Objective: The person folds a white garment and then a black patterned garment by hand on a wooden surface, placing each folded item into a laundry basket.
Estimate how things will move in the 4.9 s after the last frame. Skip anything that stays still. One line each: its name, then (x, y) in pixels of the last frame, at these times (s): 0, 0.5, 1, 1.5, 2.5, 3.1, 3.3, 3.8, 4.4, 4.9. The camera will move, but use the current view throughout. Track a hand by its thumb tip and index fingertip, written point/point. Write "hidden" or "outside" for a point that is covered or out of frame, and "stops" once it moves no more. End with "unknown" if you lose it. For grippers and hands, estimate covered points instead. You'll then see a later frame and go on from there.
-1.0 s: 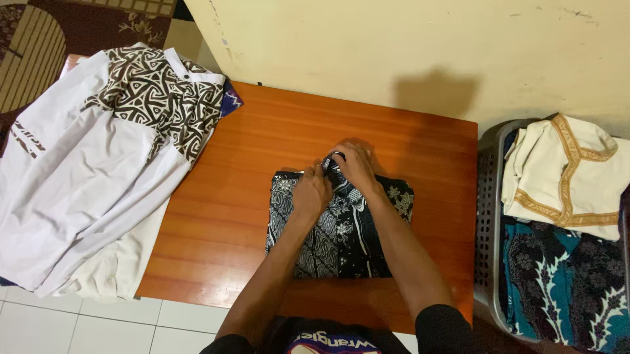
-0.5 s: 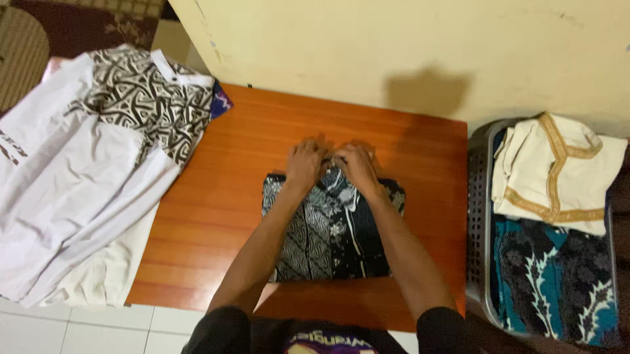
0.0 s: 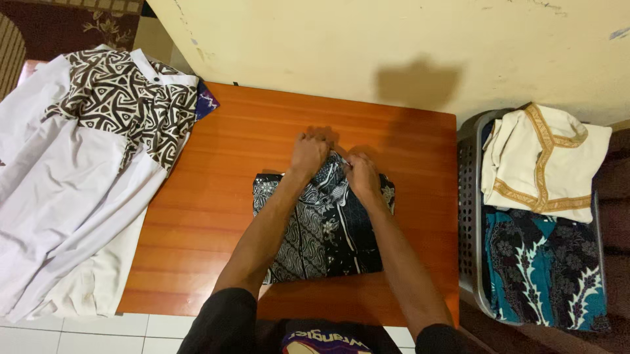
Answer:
left hand: (334, 156)/(332, 146) (316, 143)/(312, 134) (319, 175)/(308, 154) (318, 180)/(314, 156) (287, 188)/(275, 165) (289, 239)/(272, 216) (290, 246)/(276, 221) (313, 244)/(314, 236) (327, 245)/(318, 236) (323, 217)/(323, 198)
right hand: (345, 167)/(347, 162) (351, 167)/(350, 170) (323, 183)/(337, 161) (319, 184)/(334, 160) (339, 196)/(355, 175) (346, 240)/(358, 218) (346, 244)/(358, 223) (327, 236)/(333, 230) (338, 233)/(339, 231) (307, 259)/(321, 227)

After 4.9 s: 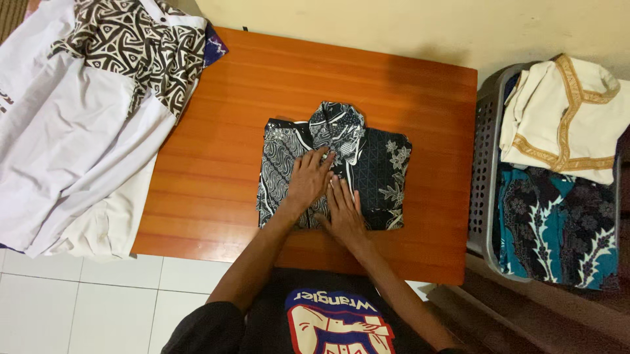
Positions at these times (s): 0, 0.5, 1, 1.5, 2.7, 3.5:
black patterned batik shirt: (334, 173) (334, 173) (334, 178) (333, 178) (557, 138) (584, 109)
left hand: (332, 172)/(332, 153) (312, 164)/(302, 144) (272, 164)/(249, 154) (282, 175)/(268, 171) (491, 123)/(482, 102) (540, 108)/(533, 69)
right hand: (314, 214)/(330, 183) (355, 169)/(372, 146) (390, 178)/(412, 171) (385, 183)/(388, 179) (623, 152)/outside (612, 116)/outside

